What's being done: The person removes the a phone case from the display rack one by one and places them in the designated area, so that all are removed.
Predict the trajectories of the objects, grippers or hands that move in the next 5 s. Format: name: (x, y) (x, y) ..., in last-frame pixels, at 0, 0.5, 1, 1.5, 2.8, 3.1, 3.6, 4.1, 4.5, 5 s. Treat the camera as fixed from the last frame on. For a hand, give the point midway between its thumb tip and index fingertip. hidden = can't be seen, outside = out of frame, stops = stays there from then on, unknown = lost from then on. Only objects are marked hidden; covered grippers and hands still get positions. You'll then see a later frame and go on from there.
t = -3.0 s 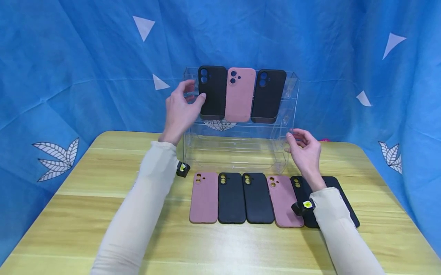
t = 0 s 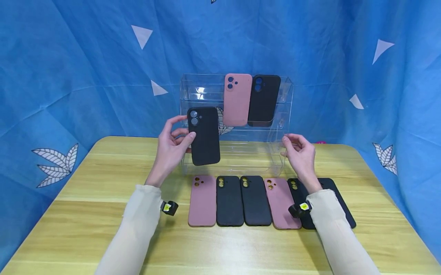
black phone case: (204, 136) (202, 147) (199, 161) (193, 172) (176, 194) (176, 197) (176, 200) stops
left hand: (193, 125) (190, 135) (189, 145) (184, 155) (172, 175) (173, 179) (174, 182) (174, 184) (174, 183) (173, 170)

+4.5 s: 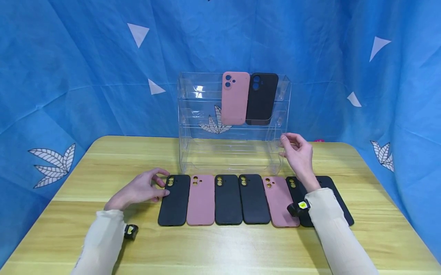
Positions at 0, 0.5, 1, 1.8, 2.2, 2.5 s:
left hand: (172, 183) (171, 170) (177, 155) (195, 129) (205, 120) (214, 110)

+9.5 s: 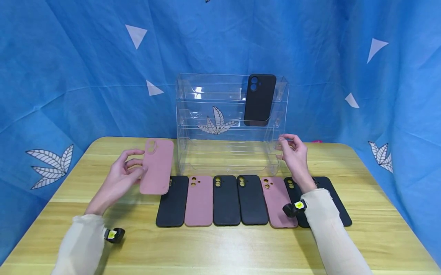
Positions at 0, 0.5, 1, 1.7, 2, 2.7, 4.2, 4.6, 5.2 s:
pink phone case: (157, 167) (148, 178) (142, 187) (144, 198) (145, 199) (151, 198) stops
left hand: (148, 158) (140, 169) (136, 178) (141, 188) (142, 192) (142, 185) (184, 148) (197, 140) (214, 128)

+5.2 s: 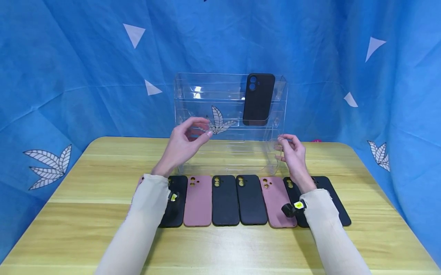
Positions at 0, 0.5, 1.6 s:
left hand: (213, 127) (226, 117) (242, 102)

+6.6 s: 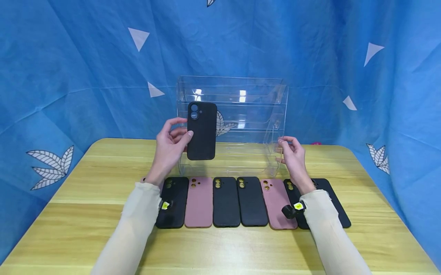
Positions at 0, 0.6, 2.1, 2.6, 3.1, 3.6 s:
black phone case: (202, 131) (188, 137) (149, 163) (136, 173) (124, 186) (116, 195)
left hand: (192, 126) (178, 132) (140, 157) (129, 166) (118, 176) (112, 184)

